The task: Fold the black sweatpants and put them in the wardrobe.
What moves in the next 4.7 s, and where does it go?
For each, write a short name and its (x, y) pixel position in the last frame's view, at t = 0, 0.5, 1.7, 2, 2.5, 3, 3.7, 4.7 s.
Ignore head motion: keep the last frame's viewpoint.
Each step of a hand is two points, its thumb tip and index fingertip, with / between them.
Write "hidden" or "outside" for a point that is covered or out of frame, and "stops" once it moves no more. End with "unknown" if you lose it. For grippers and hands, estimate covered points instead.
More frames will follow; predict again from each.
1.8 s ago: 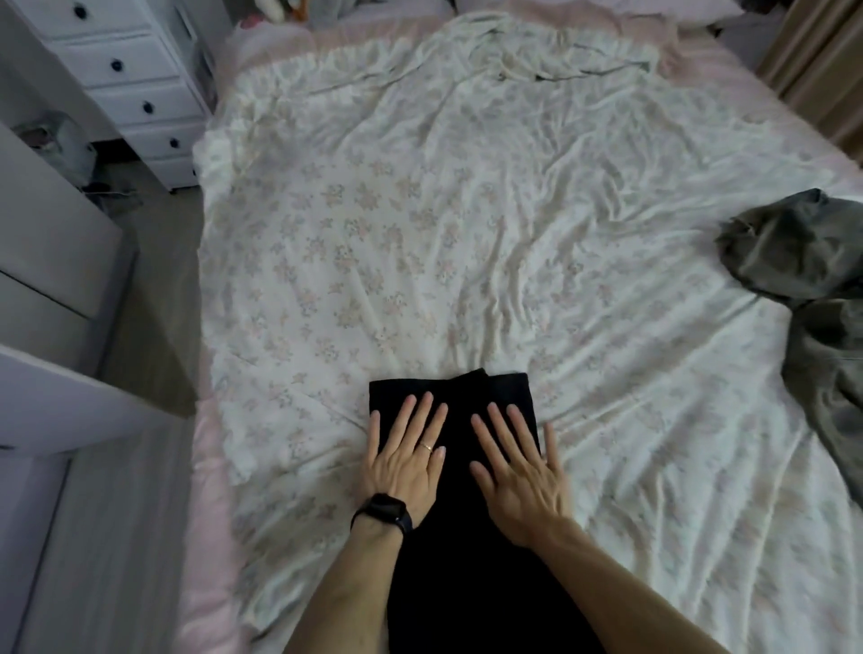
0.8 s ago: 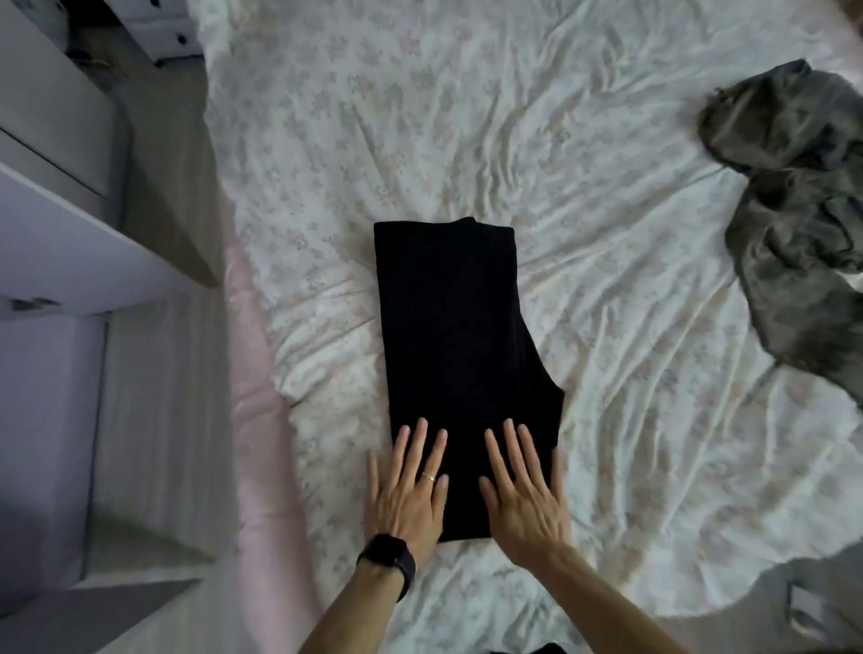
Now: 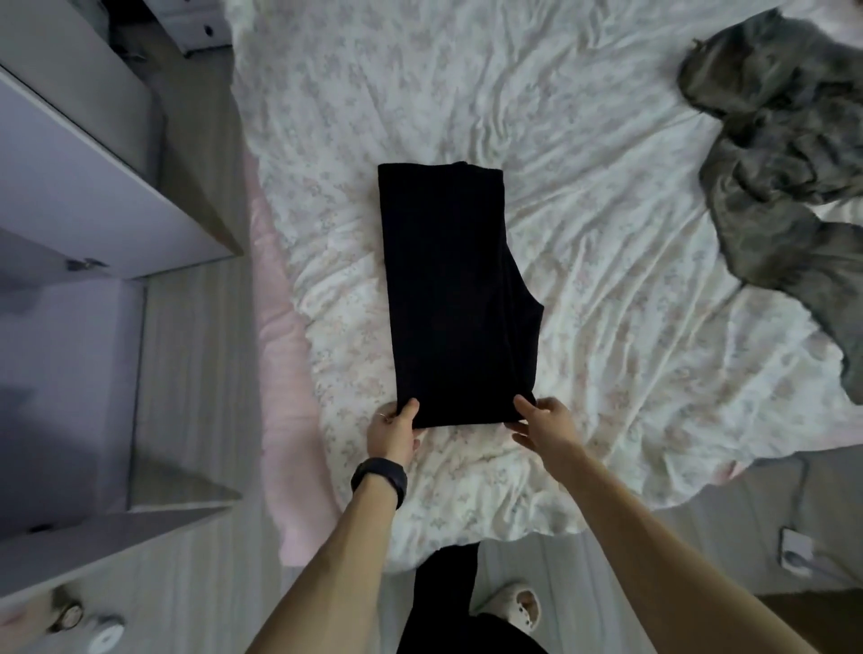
black sweatpants: (456, 297) (483, 372) (494, 357) (489, 340) (489, 340) (492, 338) (526, 299) (553, 211)
left hand: (414, 402)/(410, 407) (436, 501)/(414, 499) (432, 275)/(413, 289) (466, 288)/(455, 253) (470, 338)/(462, 303) (494, 292)/(479, 268) (474, 279)/(467, 273) (466, 229)/(460, 154)
right hand: (515, 398)/(520, 410) (590, 497)/(616, 492) (543, 274)/(547, 286) (525, 266)/(543, 247) (481, 337)/(489, 307) (532, 358)/(567, 348) (591, 289)/(602, 288) (613, 267)/(643, 184)

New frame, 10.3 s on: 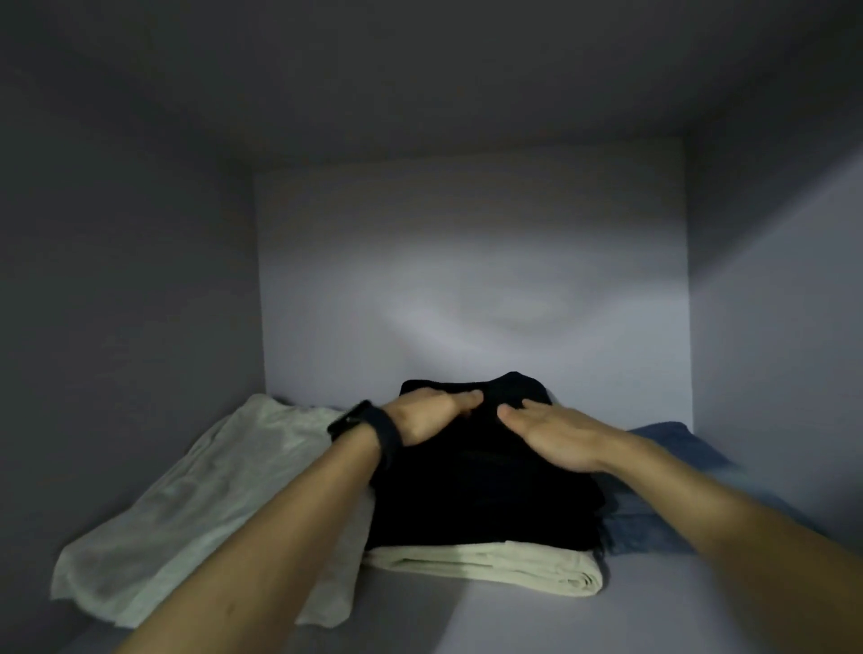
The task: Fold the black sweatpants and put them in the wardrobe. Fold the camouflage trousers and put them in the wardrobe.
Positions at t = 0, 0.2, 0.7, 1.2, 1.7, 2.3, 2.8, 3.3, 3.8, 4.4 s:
left hand: (485, 397)/(475, 421) (470, 389)/(454, 389) (479, 452)/(460, 412) (448, 445)/(427, 415) (422, 436)/(425, 422) outside unknown
right hand: (498, 406)/(495, 411) (486, 391)/(484, 376) (467, 423)/(485, 407) (451, 451)/(466, 426) (488, 463)/(491, 437) outside unknown

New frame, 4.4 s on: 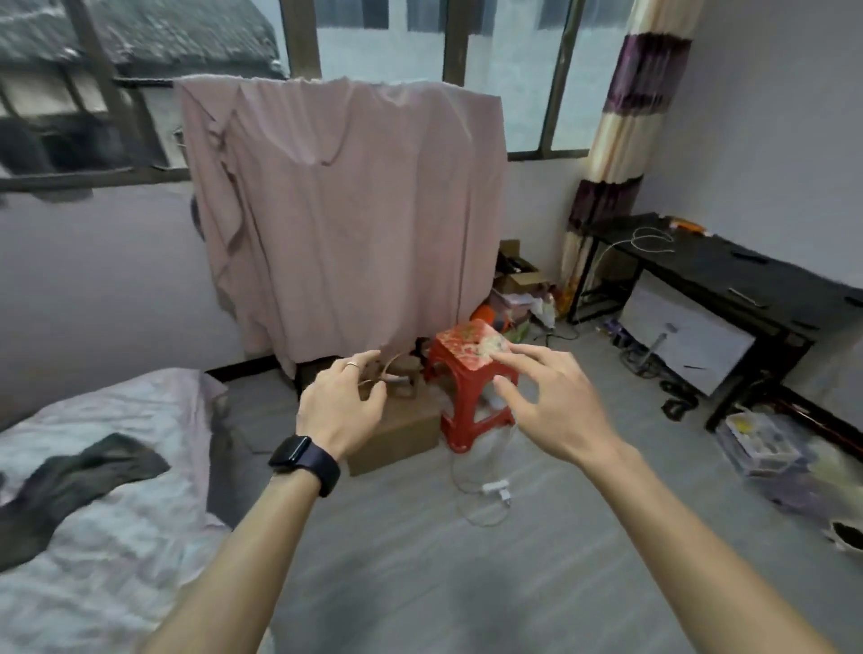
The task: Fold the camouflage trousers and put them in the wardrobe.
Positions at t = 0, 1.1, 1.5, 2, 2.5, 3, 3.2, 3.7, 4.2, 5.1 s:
camouflage cargo trousers: (67, 488) (67, 488) (67, 488) (67, 488) (67, 488) outside outside outside outside outside
left hand: (377, 385)/(376, 357) outside outside outside outside outside outside outside outside outside
right hand: (494, 377)/(487, 352) (81, 345)/(67, 343) (2, 355)/outside outside (8, 475)/outside outside outside outside outside (0, 306)/outside

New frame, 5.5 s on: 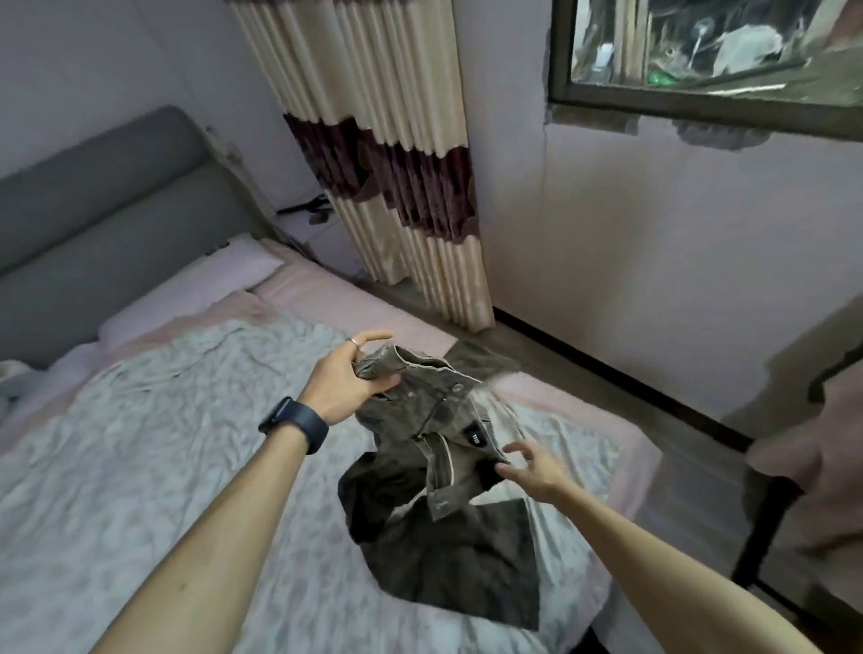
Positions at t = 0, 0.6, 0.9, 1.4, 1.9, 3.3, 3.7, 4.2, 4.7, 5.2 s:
camouflage cargo trousers: (418, 458) (206, 464) outside hidden hidden hidden outside outside (208, 577) (266, 566)
left hand: (397, 379)/(391, 340) outside unknown
right hand: (496, 469)/(503, 455) (351, 265)/(354, 261) outside unknown

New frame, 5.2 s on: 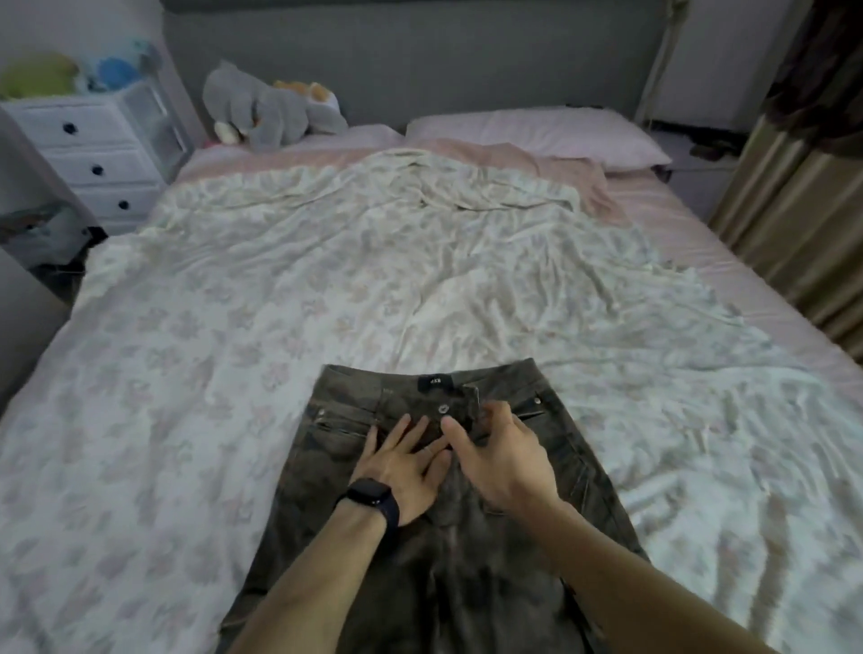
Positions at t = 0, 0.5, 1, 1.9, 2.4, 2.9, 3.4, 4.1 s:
camouflage cargo trousers: (438, 546) (438, 546) (438, 546) (438, 546) (438, 546) (449, 607) outside outside
left hand: (445, 453)/(446, 428) (443, 422)/(436, 382) (406, 407)/(401, 370) (438, 605)/(415, 545) outside unknown
right hand: (444, 418)/(475, 418) (483, 410)/(487, 417) (428, 444)/(407, 421) outside outside unknown

